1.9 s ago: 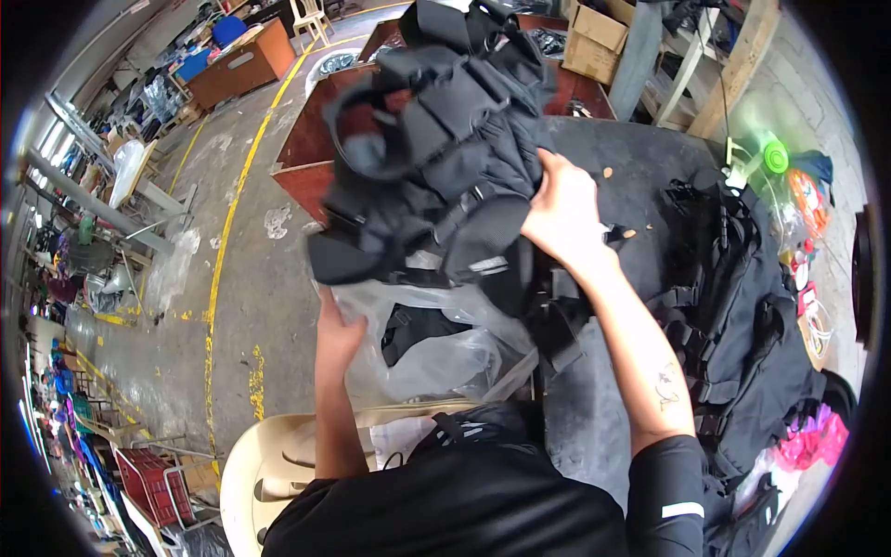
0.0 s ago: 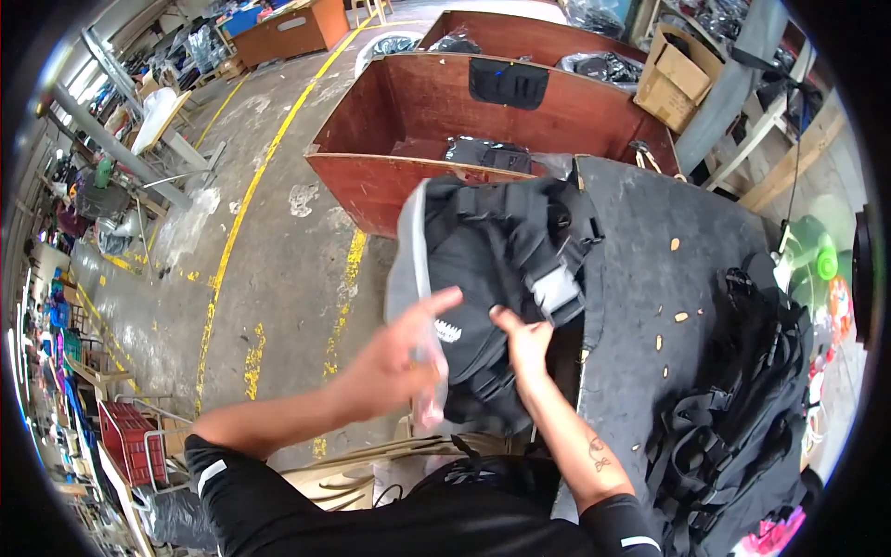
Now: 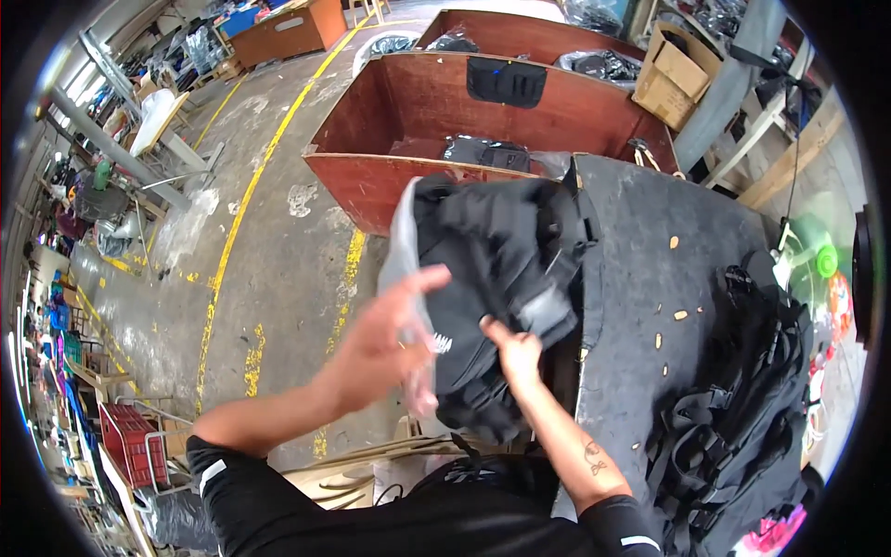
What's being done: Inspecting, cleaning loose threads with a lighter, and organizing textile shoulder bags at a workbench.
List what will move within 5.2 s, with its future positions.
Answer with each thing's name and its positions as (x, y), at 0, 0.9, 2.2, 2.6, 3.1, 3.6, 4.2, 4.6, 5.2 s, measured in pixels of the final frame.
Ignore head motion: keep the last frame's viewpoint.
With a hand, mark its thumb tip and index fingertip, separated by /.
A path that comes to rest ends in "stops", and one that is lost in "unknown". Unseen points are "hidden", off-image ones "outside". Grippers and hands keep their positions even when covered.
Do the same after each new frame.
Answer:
bunch of black shoulder bags: (490, 295) (495, 342) (498, 351) (455, 360) (458, 349) (454, 351) (488, 358) (520, 388) (520, 388)
large clear plastic bag: (415, 313) (443, 312) (454, 349) (421, 389) (446, 383) (444, 377) (545, 387) (548, 397) (538, 376)
left hand: (420, 356)/(423, 292) (368, 378)/(354, 364) (427, 441)/(423, 457) (332, 454)/(322, 445) (510, 349)/(505, 325) (488, 390)/(490, 357) (510, 362)/(506, 362) (557, 306)/(545, 281) (734, 432)/(756, 410)
right hand: (487, 329)/(499, 317) (515, 327)/(531, 326) (424, 371)/(444, 342) (452, 473)/(458, 461) (472, 473)/(492, 480) (496, 369)/(512, 364) (686, 380)/(680, 388) (650, 430)/(655, 425) (753, 501)/(780, 469)

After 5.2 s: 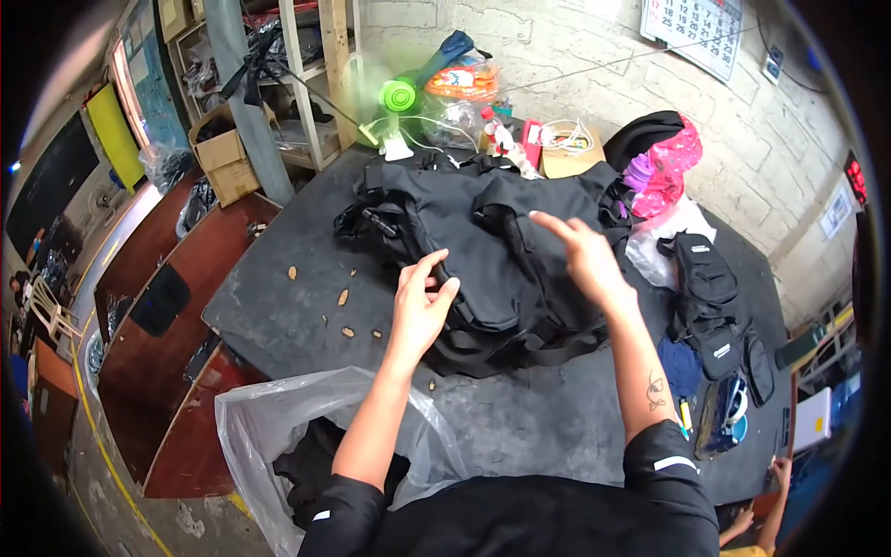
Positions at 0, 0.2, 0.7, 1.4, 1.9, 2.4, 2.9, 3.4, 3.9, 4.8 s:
bunch of black shoulder bags: (487, 258) (489, 254) (490, 234) (466, 238) (483, 238) (526, 217) (611, 149) (503, 234) (526, 139) (328, 526)
large clear plastic bag: (327, 446) (327, 446) (327, 446) (327, 446) (327, 446) (327, 446) (327, 446) (327, 446) (347, 456) (308, 461)
left hand: (451, 285)/(440, 254) (452, 275)/(433, 236) (478, 222)/(471, 197) (432, 232)/(454, 222) (460, 250)/(452, 246) (410, 244)/(378, 249) (506, 259)/(486, 252) (523, 319)/(506, 292) (248, 471)/(239, 467) (210, 513)/(204, 478)
right hand: (565, 253)/(538, 217) (532, 261)/(517, 222) (511, 248)/(537, 219) (465, 263)/(500, 238) (503, 232)/(526, 221) (534, 216)/(562, 205) (637, 182)/(652, 154) (506, 265)/(553, 245) (583, 123)/(571, 74) (363, 506)/(349, 492)

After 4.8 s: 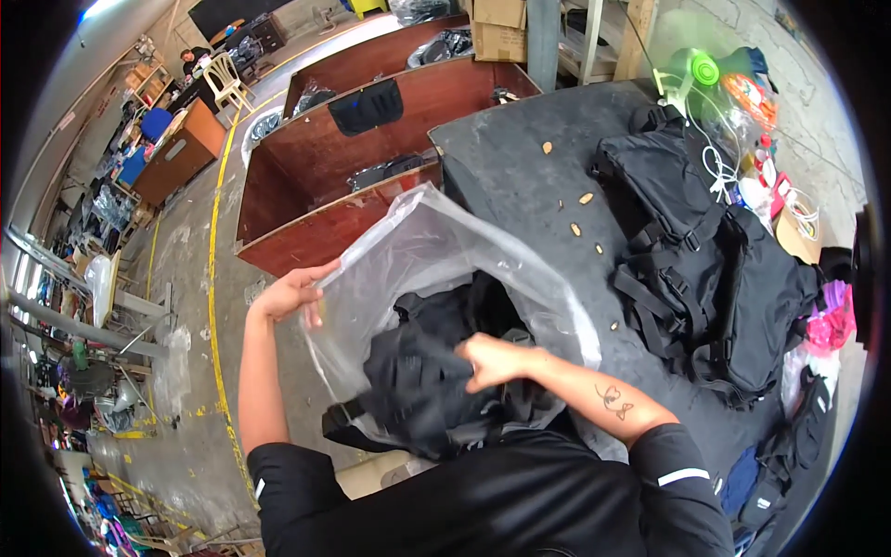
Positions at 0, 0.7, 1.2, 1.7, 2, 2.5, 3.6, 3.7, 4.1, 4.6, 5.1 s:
bunch of black shoulder bags: (432, 383) (462, 328) stops
bunch of black shoulder bags: (696, 265) (696, 265) (696, 265) (706, 253) (721, 257) (732, 271) (735, 264) (732, 266) (729, 282) (742, 278) (740, 275)
large clear plastic bag: (439, 313) (427, 326) (469, 333) (477, 321) stops
left hand: (312, 301)/(333, 268) (296, 322)/(305, 279) (521, 309)/(559, 281) (640, 184)/(607, 172) (675, 221)/(651, 163) (671, 231)/(659, 208) (723, 303)/(734, 283) (721, 314)/(741, 295) (678, 280)/(666, 274) (716, 305)/(721, 302) (657, 270)/(640, 254)
right hand: (470, 385)/(467, 365) (512, 441)/(501, 423) (590, 470)/(563, 437) (731, 323)/(735, 275) (791, 293)/(797, 265) (784, 289)/(795, 282) (729, 265)/(762, 269) (735, 274)/(764, 268) (748, 274)/(766, 271) (723, 313)/(763, 295) (747, 290)/(764, 282)

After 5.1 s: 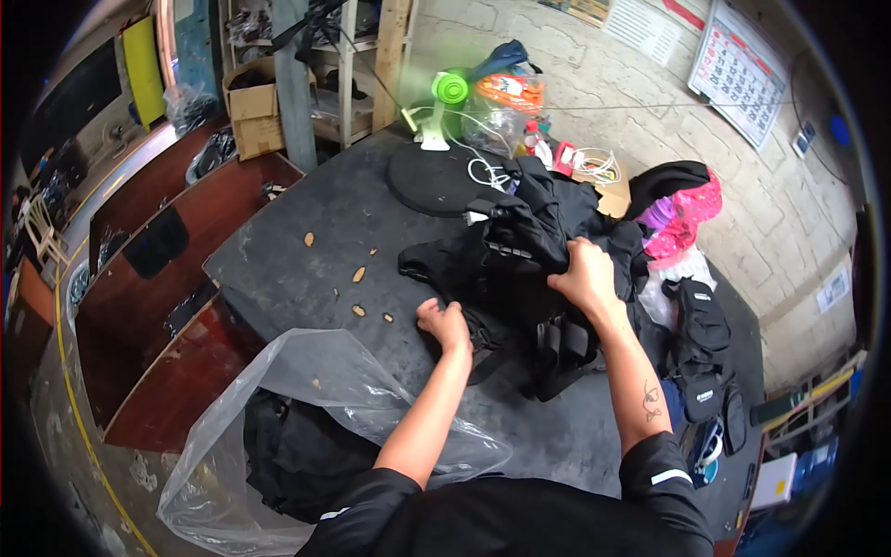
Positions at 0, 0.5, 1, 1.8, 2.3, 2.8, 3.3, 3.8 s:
bunch of black shoulder bags: (543, 265) (501, 224) (441, 285) (284, 301) (302, 511) (297, 450) (317, 472) (317, 472)
large clear plastic bag: (309, 439) (309, 439) (309, 439) (315, 464) (257, 439) (265, 468) (288, 459) (295, 435)
left hand: (459, 303)/(436, 296) (438, 303)/(428, 287) (386, 278)/(410, 292) (199, 416)/(200, 381) (162, 398)/(187, 346) (162, 408)/(177, 352) (144, 398)/(148, 339) (447, 303)/(454, 280)
right hand: (554, 278)/(569, 260) (522, 262)/(526, 242) (417, 324)/(445, 288) (360, 305)/(361, 271) (314, 515)/(302, 493) (303, 476)/(283, 444) (401, 489)/(378, 433) (595, 316)/(593, 274)

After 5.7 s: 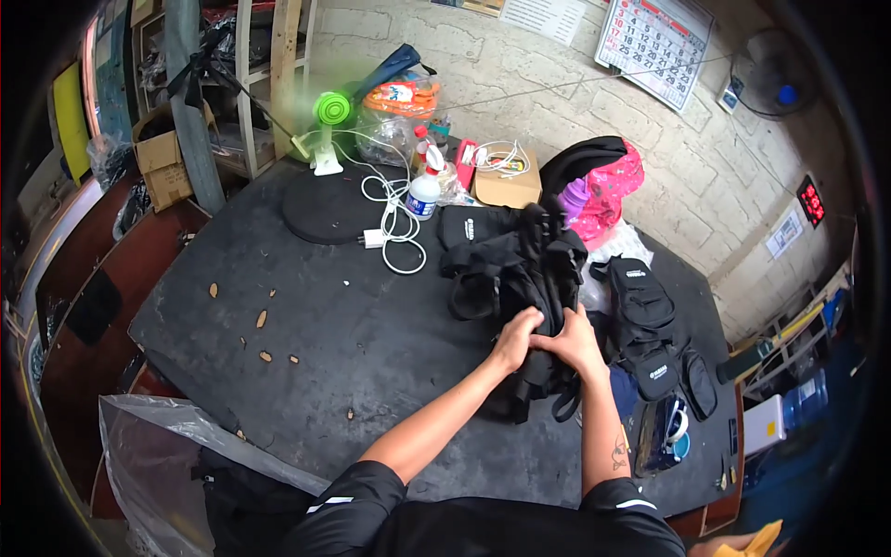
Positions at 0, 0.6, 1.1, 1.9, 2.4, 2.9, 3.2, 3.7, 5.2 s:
bunch of black shoulder bags: (532, 299) (585, 266) (472, 336) (272, 343) (245, 546) (250, 516) (254, 521) (242, 515) hidden
large clear plastic bag: (195, 476) (195, 476) (195, 476) (195, 476) (188, 554) (195, 523) (210, 519) (181, 475) (181, 475)
left hand: (536, 314)/(544, 323) (503, 297)/(498, 303) (442, 377)/(440, 382) (160, 523)/(135, 502) outside/(111, 525) outside/(128, 530) (135, 551)/(124, 529) (308, 536)/(276, 493) (341, 217)/(337, 201)
right hand: (540, 334)/(563, 320) (616, 315)/(628, 305) (452, 413)/(479, 361) (343, 372)/(345, 352) (290, 539)/(272, 529) (329, 551)/(305, 547) (316, 542)/(293, 527) (307, 497)/(293, 478) (366, 426)/(358, 435)

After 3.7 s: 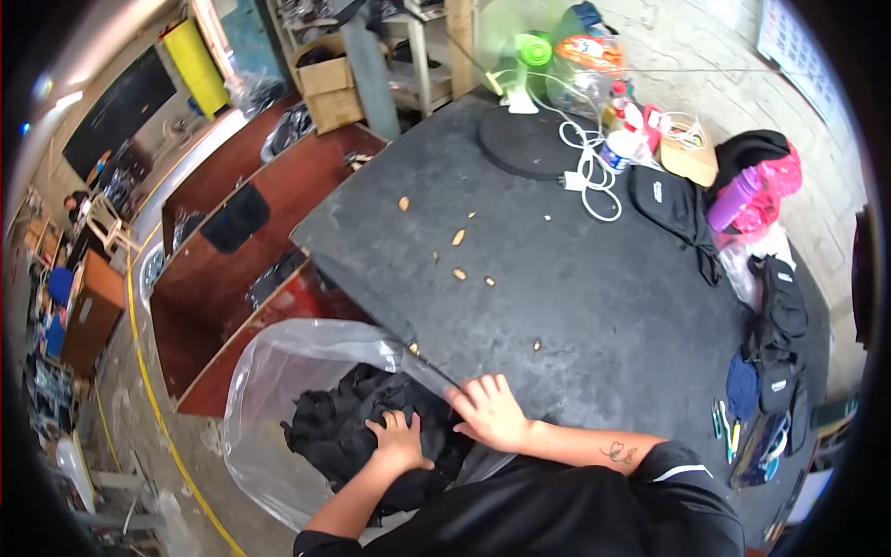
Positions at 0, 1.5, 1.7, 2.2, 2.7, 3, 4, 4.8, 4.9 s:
green fan on round black base: (522, 97) (527, 97) (525, 100) (503, 127) (518, 141) (528, 151) (443, 131) (418, 139) (418, 139)
left hand: (431, 464)/(413, 416) (534, 157)/(529, 141) (530, 164)/(524, 146) (504, 206)/(500, 183) unknown
right hand: (460, 424)/(454, 402) (551, 359)/(534, 368) (544, 361)/(530, 365) (548, 353)/(532, 363) (544, 351)/(530, 361) (545, 350)/(530, 360) (554, 369)/(545, 371) (637, 422)/(631, 419) (640, 420)/(635, 418)

